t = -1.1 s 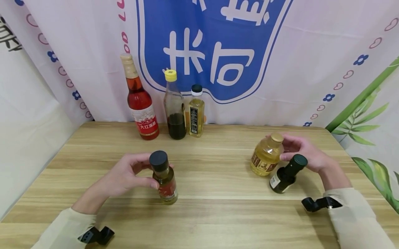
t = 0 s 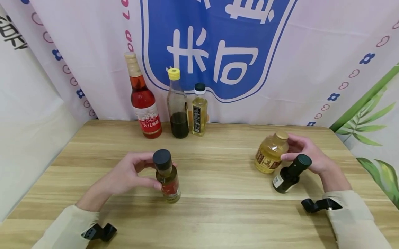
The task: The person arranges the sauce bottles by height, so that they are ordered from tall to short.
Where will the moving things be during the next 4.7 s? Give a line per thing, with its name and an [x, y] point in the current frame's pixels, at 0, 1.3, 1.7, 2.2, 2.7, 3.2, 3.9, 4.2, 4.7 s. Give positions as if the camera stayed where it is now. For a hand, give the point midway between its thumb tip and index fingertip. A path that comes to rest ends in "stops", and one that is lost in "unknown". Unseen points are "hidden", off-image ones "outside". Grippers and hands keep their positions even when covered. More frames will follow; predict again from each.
small oil bottle with red label and black cap: [168, 179] [184, 152] [205, 130] [222, 112] stops
left hand: [163, 172] [178, 146] [200, 123] [219, 105] [221, 107] [219, 109] stops

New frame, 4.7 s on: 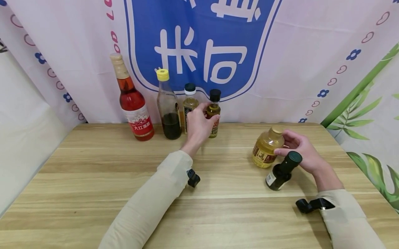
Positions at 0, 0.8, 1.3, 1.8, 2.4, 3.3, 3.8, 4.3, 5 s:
left hand: [210, 109] [209, 109] [209, 109] [209, 109] [209, 109] [234, 115] [264, 136] [267, 143] [261, 138]
right hand: [267, 143] [268, 144] [278, 135] [290, 146] [278, 167] stops

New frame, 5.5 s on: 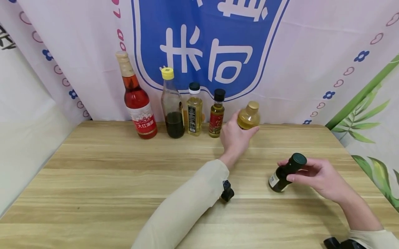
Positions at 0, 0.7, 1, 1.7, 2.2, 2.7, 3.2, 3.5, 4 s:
squat yellow oil bottle with gold cap: [247, 121] [241, 119] stops
small dark green bottle with white label: [286, 173] [286, 173] [286, 173] [285, 173] [286, 172] [287, 158] [269, 136] [266, 128] [264, 125]
left hand: [244, 118] [237, 116] stops
right hand: [279, 171] [279, 171] [279, 171] [278, 173] [279, 170] [279, 154] [264, 130] [259, 122] [258, 121]

